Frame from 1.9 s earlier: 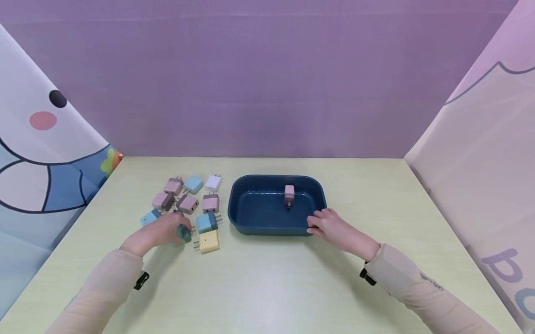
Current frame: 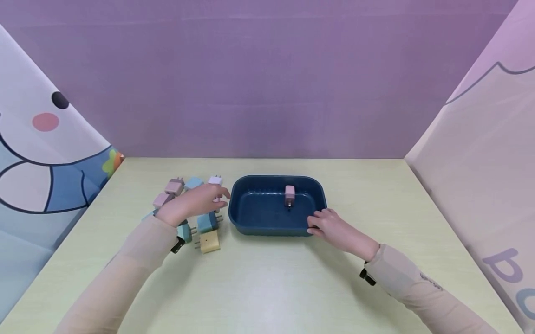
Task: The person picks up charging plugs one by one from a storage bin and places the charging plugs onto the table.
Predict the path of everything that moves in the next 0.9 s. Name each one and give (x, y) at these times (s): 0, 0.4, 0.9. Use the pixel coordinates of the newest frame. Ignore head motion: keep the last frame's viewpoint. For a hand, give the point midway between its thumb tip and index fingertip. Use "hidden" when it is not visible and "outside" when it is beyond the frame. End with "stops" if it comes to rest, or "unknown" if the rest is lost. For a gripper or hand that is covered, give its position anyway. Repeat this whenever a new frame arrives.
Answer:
left hand: (227, 203) (245, 198) (266, 194)

